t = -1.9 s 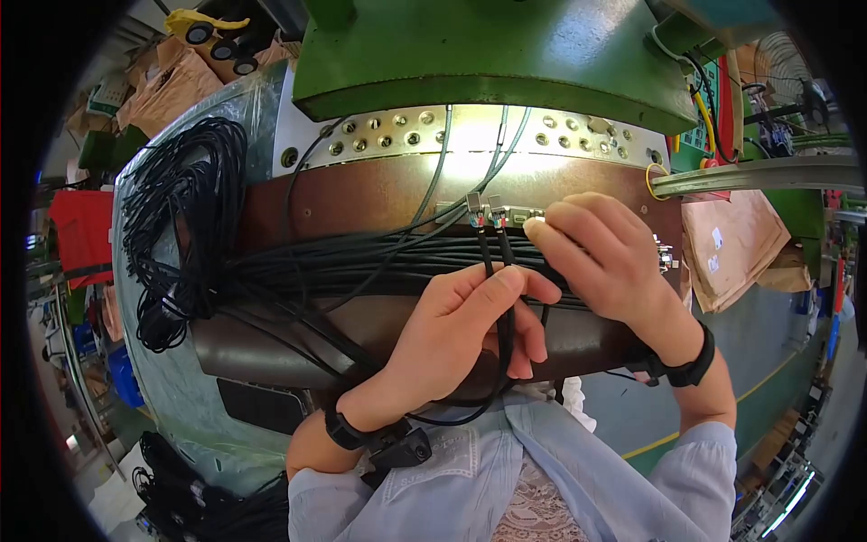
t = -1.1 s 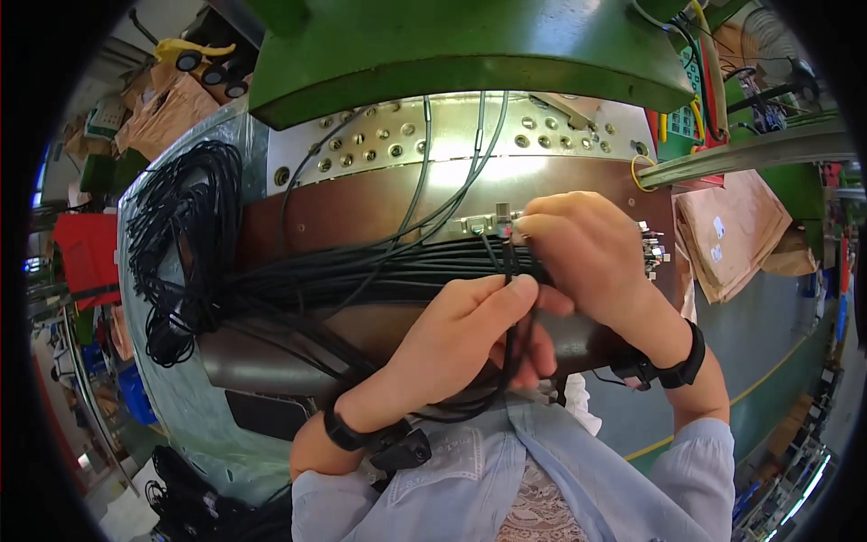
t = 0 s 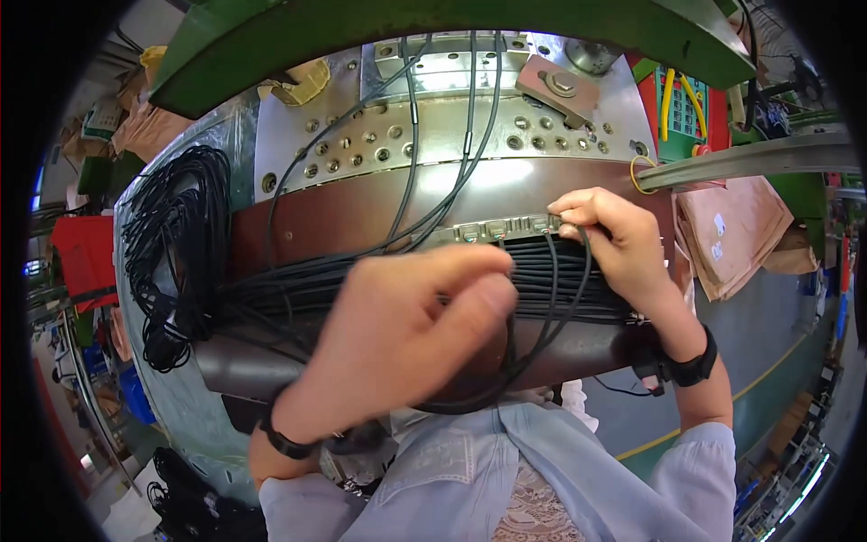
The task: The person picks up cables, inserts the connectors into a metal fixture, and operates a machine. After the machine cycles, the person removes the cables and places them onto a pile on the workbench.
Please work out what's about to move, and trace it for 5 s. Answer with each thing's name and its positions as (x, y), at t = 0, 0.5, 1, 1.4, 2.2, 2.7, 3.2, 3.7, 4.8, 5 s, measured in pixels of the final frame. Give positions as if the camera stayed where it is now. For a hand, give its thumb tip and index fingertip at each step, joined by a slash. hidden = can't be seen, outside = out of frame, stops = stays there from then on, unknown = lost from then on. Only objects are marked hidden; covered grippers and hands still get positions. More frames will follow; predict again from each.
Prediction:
metal fixture bar: (522, 226) (511, 229) (512, 224) (512, 224) (434, 49) hidden hidden hidden hidden hidden
metal fixture bar: hidden hidden hidden (470, 88) (486, 137) stops
bunch of four black cables: (440, 203) (468, 175) (472, 173) hidden hidden hidden hidden hidden hidden hidden
bunch of four black cables: (531, 332) (531, 332) (531, 332) (531, 332) (437, 214) (454, 188) (459, 185) (402, 213) stops
black plastic molding runner: hidden hidden hidden (471, 100) (493, 150) stops
left hand: (491, 293)/(501, 279) (466, 68)/(501, 98) (460, 60)/(510, 97) (98, 397)/(117, 410) (453, 100)/(489, 135) (423, 68)/(418, 44) (412, 67)/(417, 46) (386, 484)/(413, 436) (377, 401)/(379, 388) (516, 521)/(559, 515)
right hand: (571, 224)/(570, 215) (579, 234)/(576, 218) (544, 25)/(557, 13) (527, 110)/(519, 91) (520, 90)/(505, 69) (512, 54)/(493, 34) (506, 70)/(513, 44) (727, 274)/(731, 252) (626, 330)/(633, 312) (716, 283)/(722, 263)

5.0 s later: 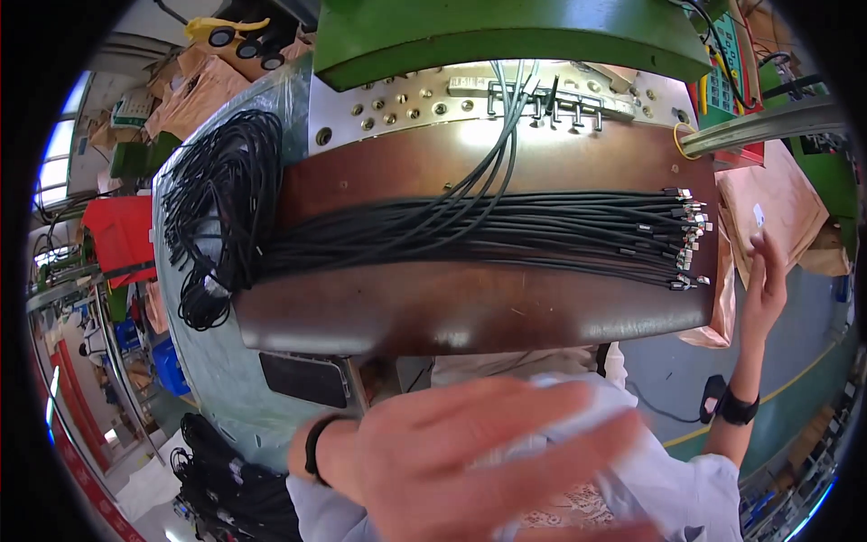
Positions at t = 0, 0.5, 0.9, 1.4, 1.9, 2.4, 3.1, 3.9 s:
metal fixture bar: (542, 95) (545, 92) (578, 133) (604, 163) (604, 163) (568, 162) (545, 192) (538, 190)
bunch of four black cables: hidden hidden hidden hidden (626, 235) (523, 252) (504, 266) (537, 277)
black plastic molding runner: (547, 107) (549, 104) (564, 93) hidden hidden hidden hidden hidden
left hand: (567, 465)/(616, 452) (643, 382)/(685, 328) (410, 246)/(392, 190) (381, 221)/(368, 204) (673, 244)/(663, 268) (518, 229)/(552, 238) (478, 233)/(523, 249) (511, 240)/(553, 273)
right hand: (756, 259)/(761, 239) (580, 122)/(578, 89) (574, 115)/(589, 92) (745, 289)/(755, 277) (680, 266)/(655, 244) (590, 165)/(593, 141) (549, 193)/(548, 186) (570, 195)/(566, 193)

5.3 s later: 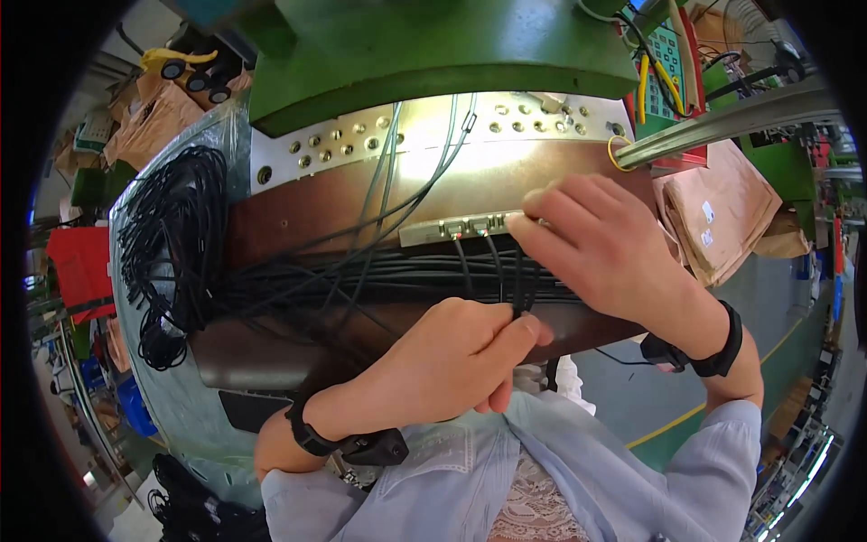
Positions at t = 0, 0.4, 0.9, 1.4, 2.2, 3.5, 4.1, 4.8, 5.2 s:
metal fixture bar: hidden hidden (450, 38) (421, 54) (461, 157) stops
metal fixture bar: (494, 225) (496, 231) (503, 234) (503, 234) (474, 224) hidden hidden hidden hidden
bunch of four black cables: (400, 203) (400, 203) (469, 152) (424, 215) hidden hidden hidden hidden hidden
bunch of four black cables: (515, 305) (526, 312) (515, 328) (515, 328) (498, 321) (444, 163) (429, 187) stops
black plastic molding runner: hidden hidden hidden (423, 73) (466, 166) stops
left hand: (525, 321)/(538, 351) (519, 338)/(503, 340) (462, 71)/(499, 96) (411, 196)/(440, 254) (412, 267)/(448, 273) (412, 63)/(417, 47) (380, 88)/(381, 45) (361, 383)/(358, 365) (355, 374)/(353, 359)
right hand: (555, 231)/(537, 223) (562, 234)/(560, 227) (537, 84)/(522, 72) (474, 85)/(473, 82) (509, 216)/(495, 193) (489, 68)/(486, 44) (487, 62)/(494, 45) (593, 341)/(602, 318) (595, 331)/(596, 318)

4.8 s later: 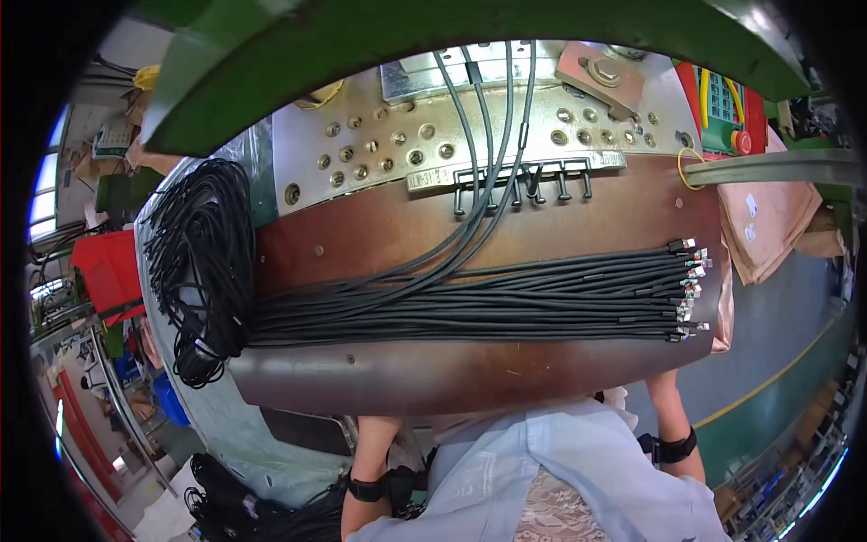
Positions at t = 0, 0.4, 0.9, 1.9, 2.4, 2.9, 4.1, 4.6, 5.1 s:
metal fixture bar: (518, 168) (518, 168) (505, 170) (537, 166) (537, 166) (547, 191) (526, 254) (545, 245) (566, 241)
bunch of four black cables: hidden hidden hidden (537, 285) (602, 310) (514, 319) (518, 341) (520, 351) (546, 366)
left hand: (406, 390)/(402, 371) (400, 381)/(398, 365) (572, 392)/(590, 301) (547, 331)/(530, 300) (612, 326)/(618, 341) (519, 330)/(551, 323) (508, 344)/(550, 367) (523, 357)/(575, 378) (478, 363)/(542, 348)
right hand: (641, 347)/(651, 322) (644, 338)/(645, 324) (583, 203)/(564, 156) (657, 338)/(659, 316) (645, 271)/(590, 259) (566, 201)/(563, 162) (560, 253)/(552, 245) (561, 245)/(553, 235) (601, 239)/(595, 232)

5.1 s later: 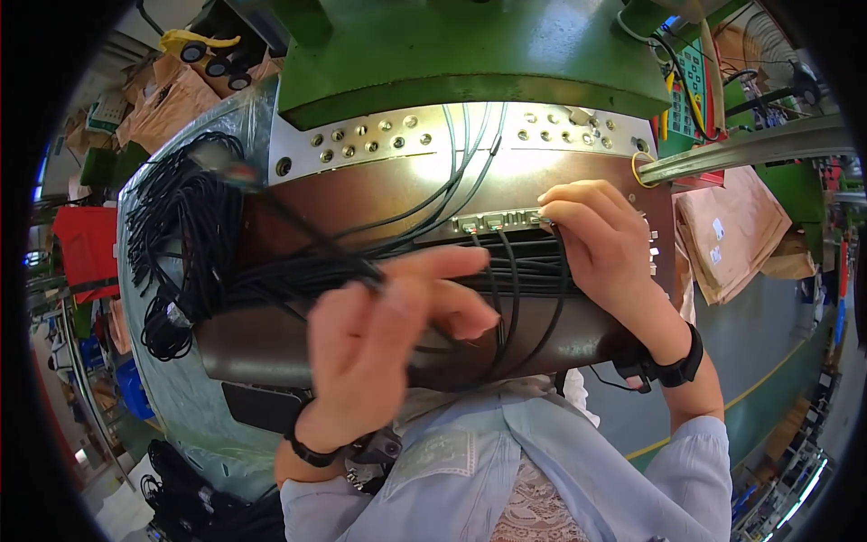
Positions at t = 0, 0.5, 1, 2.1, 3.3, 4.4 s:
metal fixture bar: (522, 220) (515, 223) (514, 224) (506, 223) (499, 231) hidden
bunch of four black cables: (501, 318) (531, 320) (524, 316) (524, 316) (517, 326) (463, 194)
left hand: (437, 287)/(497, 298) (545, 320)/(569, 374) (454, 244)/(461, 233) (433, 64)/(451, 77) (205, 262)/(262, 285) (428, 66)/(445, 37)
right hand: (554, 222)/(548, 213) (561, 228)/(552, 217) (564, 229)/(565, 217) (565, 205)/(545, 171) (522, 215)/(513, 185) (492, 61)/(500, 48)

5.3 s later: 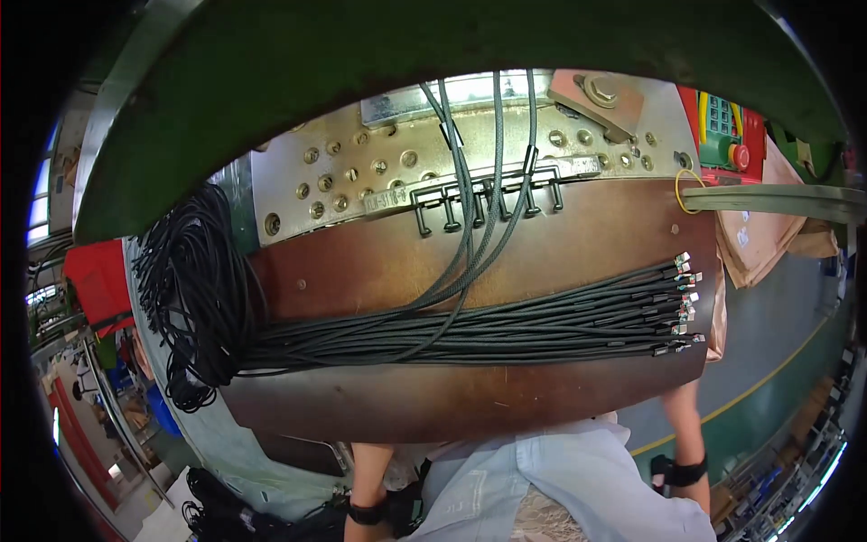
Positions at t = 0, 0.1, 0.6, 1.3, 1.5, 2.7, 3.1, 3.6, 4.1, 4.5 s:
metal fixture bar: (484, 183) (484, 183) (484, 183) (484, 189) (480, 185) (480, 189) (563, 260) (551, 267) stops
bunch of four black cables: hidden hidden hidden hidden hidden (571, 341) (529, 351) (498, 356) (483, 359) (512, 347)
black plastic molding runner: (489, 199) (489, 199) (489, 199) (476, 208) (574, 266) hidden hidden hidden hidden hidden
left hand: (395, 421)/(391, 411) (396, 412)/(392, 402) (391, 405)/(390, 396) (531, 369)/(497, 279) (341, 349)/(334, 315) (569, 354)/(591, 341) (537, 358)/(560, 342) (493, 347)/(530, 336) (492, 325)/(533, 319) (502, 316)/(548, 328)
right hand: (688, 338)/(702, 319) (639, 362)/(647, 344) (644, 344)/(649, 333) (543, 199)/(529, 164) (635, 238)/(622, 204) (573, 190)/(573, 169) (611, 250)/(613, 230) (544, 274)/(525, 265) (578, 273)/(569, 265) (589, 270)/(571, 259)

